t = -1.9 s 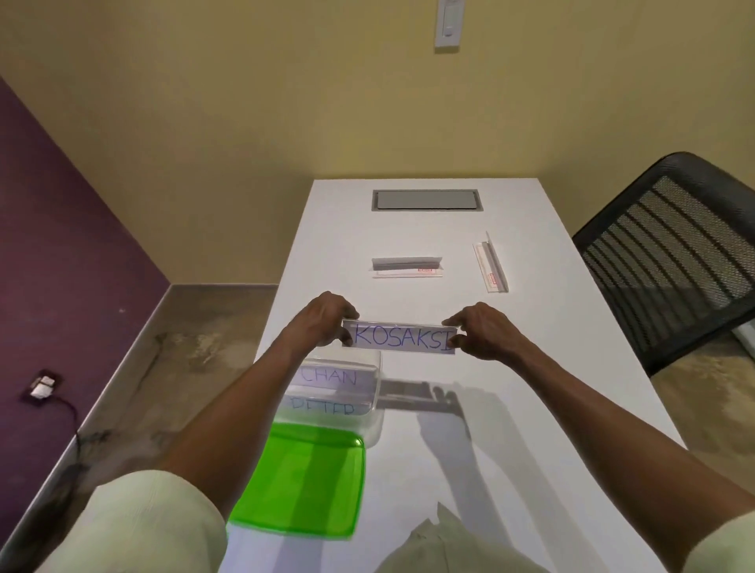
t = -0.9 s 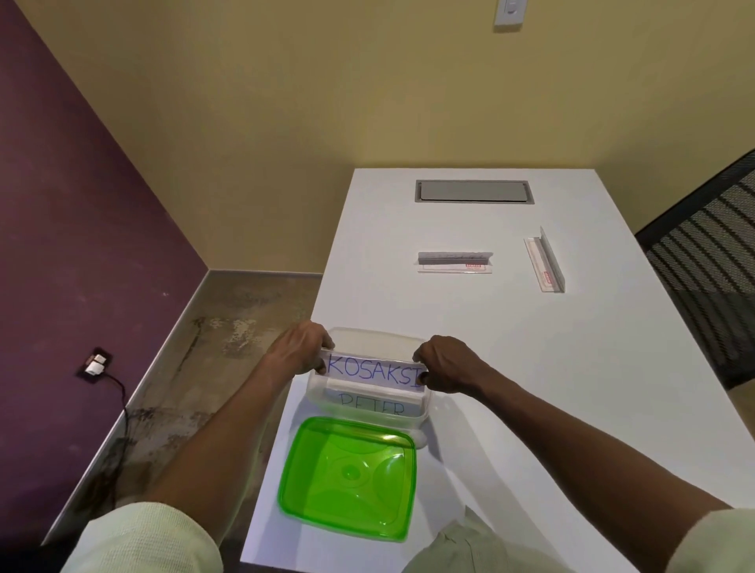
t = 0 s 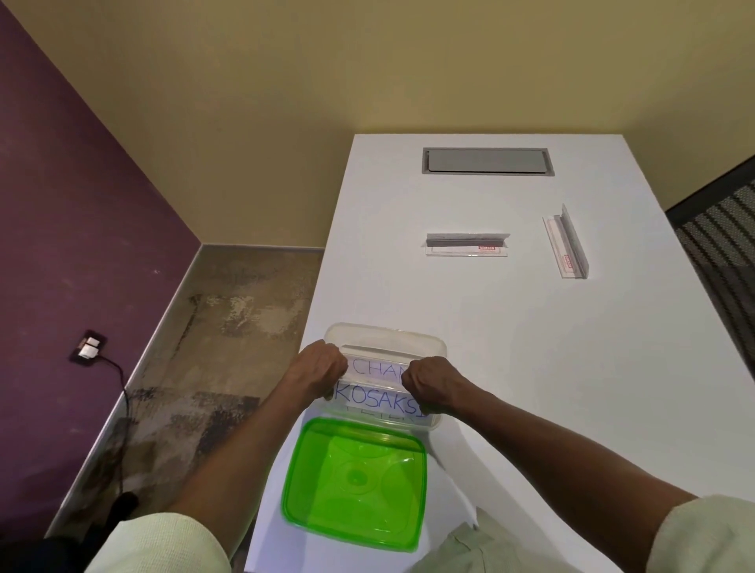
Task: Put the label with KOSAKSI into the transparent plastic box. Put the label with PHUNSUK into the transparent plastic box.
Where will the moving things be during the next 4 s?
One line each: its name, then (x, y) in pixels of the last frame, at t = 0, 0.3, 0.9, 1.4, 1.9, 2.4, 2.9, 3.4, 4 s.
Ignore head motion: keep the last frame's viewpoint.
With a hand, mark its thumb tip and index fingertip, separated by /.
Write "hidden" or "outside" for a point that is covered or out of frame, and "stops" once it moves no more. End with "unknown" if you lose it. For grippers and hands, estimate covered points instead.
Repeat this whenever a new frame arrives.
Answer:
left hand: (329, 392)/(332, 371) (328, 390)/(335, 373) (328, 391)/(334, 379) (330, 378)/(338, 374) (352, 371)/(350, 365) (378, 335)/(375, 349) (484, 305)/(481, 306) (547, 284)/(544, 283) (567, 247)/(562, 251)
right hand: (426, 385)/(420, 381) (425, 386)/(420, 386) (418, 382)/(419, 392) (414, 383)/(421, 394) (420, 374)/(423, 376) (481, 374)/(486, 380) (586, 369)/(597, 368) (655, 350)/(663, 350) (660, 310)/(659, 317)

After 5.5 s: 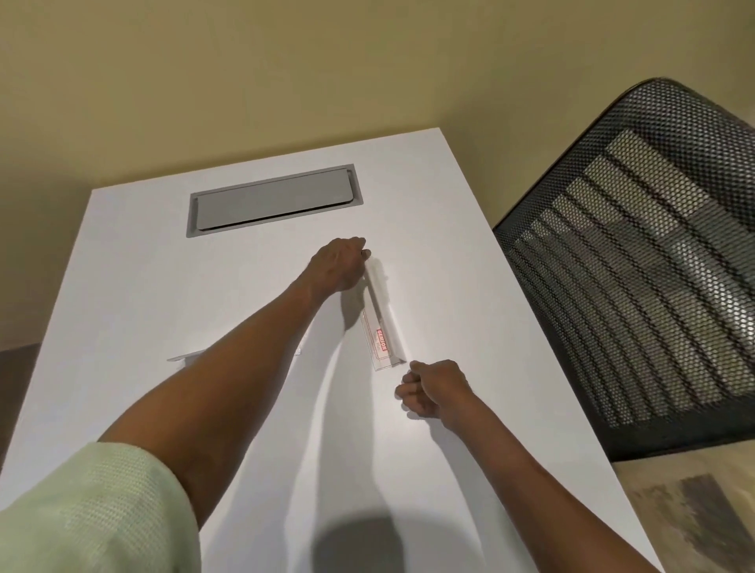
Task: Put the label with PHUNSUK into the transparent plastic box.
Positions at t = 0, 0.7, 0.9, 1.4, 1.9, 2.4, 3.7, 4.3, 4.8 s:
PHUNSUK name label: (381, 315) (377, 319) (372, 323) (386, 310) (402, 342) (405, 383) stops
left hand: (363, 250)/(355, 260) (356, 260)/(356, 272) (350, 262)/(346, 274) (335, 268)/(337, 268) (338, 340)/(333, 333) (342, 403)/(343, 406) (330, 394)/(337, 364) (334, 393)/(343, 379) (336, 398)/(340, 380)
right hand: (414, 374)/(417, 379) (400, 358)/(398, 367) (397, 365)/(393, 372) (425, 360)/(420, 368) (464, 378)/(467, 395) (480, 398)/(491, 418) (477, 401)/(484, 393) (467, 390)/(455, 372) (477, 399)/(470, 388)

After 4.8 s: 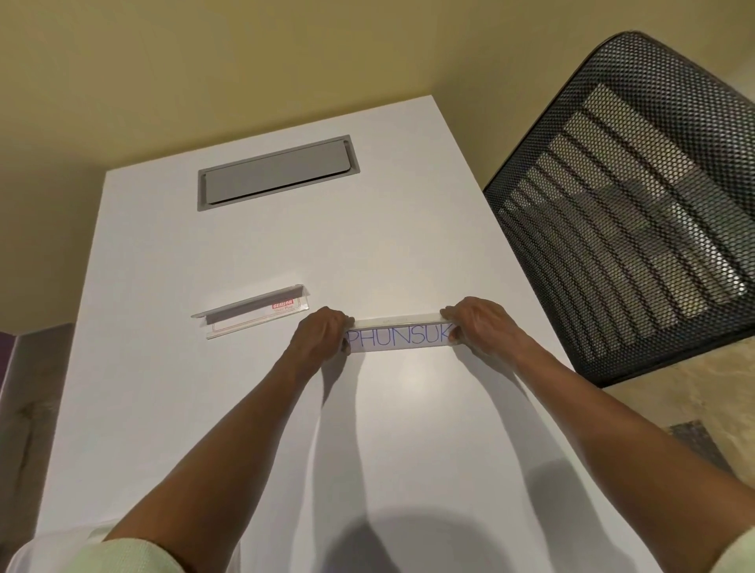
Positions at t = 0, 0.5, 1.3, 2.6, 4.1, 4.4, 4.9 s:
PHUNSUK name label: (400, 334) (401, 336) (367, 355) (147, 523) outside (129, 569) (136, 566)
left hand: (340, 343)/(344, 329) (339, 338)/(345, 335) (276, 365)/(295, 341) outside/(37, 525) outside (39, 572)/(58, 572) (52, 572)/(64, 571)
right hand: (466, 339)/(459, 330) (459, 335)/(461, 330) (435, 361)/(428, 334) (210, 551)/(213, 510) (177, 572)/outside (180, 564)/outside (192, 568)/outside

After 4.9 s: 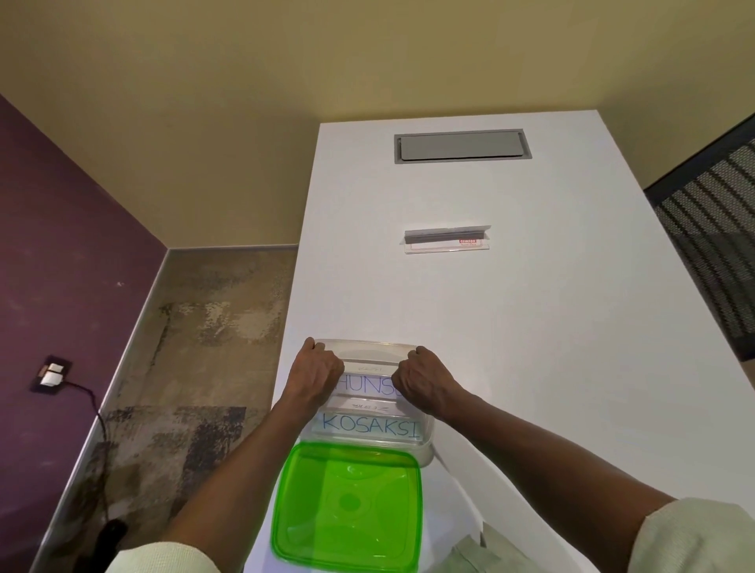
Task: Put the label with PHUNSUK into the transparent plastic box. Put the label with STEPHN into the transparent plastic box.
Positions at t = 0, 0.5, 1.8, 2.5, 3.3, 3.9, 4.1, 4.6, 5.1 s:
PHUNSUK name label: (368, 384) (388, 391) stops
STEPHN name label: (446, 239) (446, 239) (446, 239) (446, 239) (446, 239) (448, 240) (449, 241) (457, 232) (483, 243)
left hand: (323, 367)/(324, 371) (310, 377)/(320, 378) (447, 297)/(441, 319) (431, 270)/(433, 282) (401, 223)/(403, 234) (410, 232)/(412, 234) (411, 233)/(412, 234) (420, 239)/(422, 238) (448, 251)/(441, 248)
right hand: (429, 385)/(423, 396) (427, 372)/(425, 383) (577, 323)/(590, 325) (576, 276)/(580, 281) (528, 233)/(535, 236) (498, 225)/(499, 226) (498, 226)/(500, 227) (514, 239)/(514, 237) (541, 253)/(536, 251)

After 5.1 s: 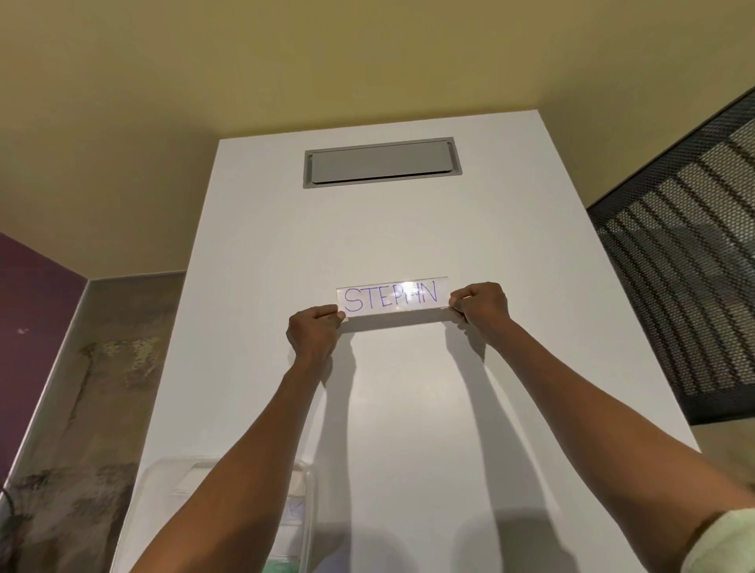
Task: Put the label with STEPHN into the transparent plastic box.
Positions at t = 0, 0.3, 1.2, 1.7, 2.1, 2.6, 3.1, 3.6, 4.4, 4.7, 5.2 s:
STEPHN name label: (393, 297) (410, 312) (423, 333) (423, 332) (423, 332) (421, 332) (423, 338) (422, 340) (382, 412) (329, 459) (241, 524)
left hand: (343, 315)/(337, 309) (361, 328)/(356, 324) (369, 349)/(371, 345) (358, 348)/(361, 323) (365, 343)/(370, 316) (368, 339)/(373, 318) (366, 331)/(374, 322) (342, 328)/(361, 312) (280, 392)/(300, 360) (211, 434)/(244, 402) (149, 508)/(166, 464)
right hand: (459, 309)/(452, 308) (474, 322)/(466, 319) (487, 350)/(487, 355) (485, 332)/(485, 306) (479, 336)/(475, 305) (476, 339)/(467, 315) (480, 338)/(478, 329) (483, 338)/(477, 316) (487, 418)/(484, 410) (437, 457)/(429, 437) (348, 520)/(347, 497)

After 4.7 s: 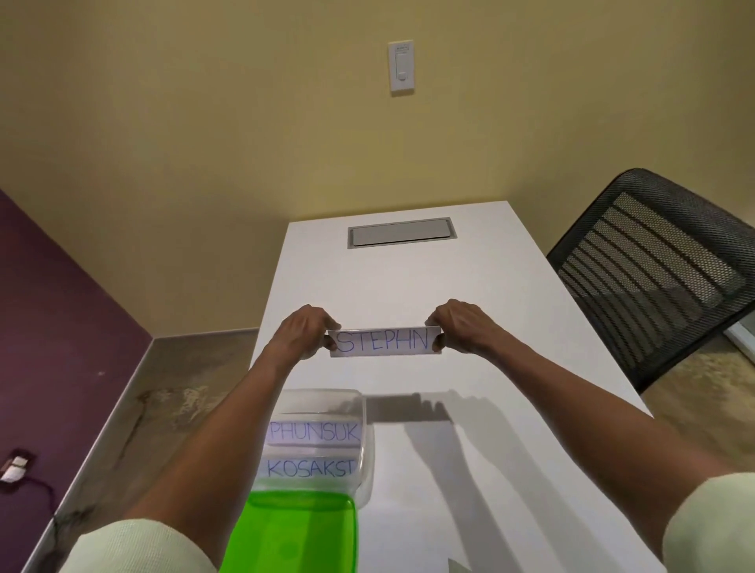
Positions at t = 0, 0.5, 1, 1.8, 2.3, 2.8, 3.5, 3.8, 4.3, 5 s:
STEPHN name label: (385, 341) (335, 382) (301, 418) (296, 448) (300, 461) stops
left hand: (319, 336)/(334, 326) (278, 385)/(285, 366) (246, 419)/(254, 398) (252, 446)/(257, 427) (255, 458)/(257, 438) (252, 455)/(257, 443) (267, 446)/(271, 419) (250, 408)/(247, 396) (224, 419)/(230, 434) (241, 427)/(247, 431)
right hand: (443, 345)/(438, 336) (394, 385)/(393, 374) (352, 427)/(359, 409) (343, 443)/(347, 427) (345, 441)/(345, 438) (342, 442)/(344, 444) (330, 443)/(338, 428) (339, 406)/(345, 405) (361, 413)/(373, 422) (365, 423)/(369, 434)

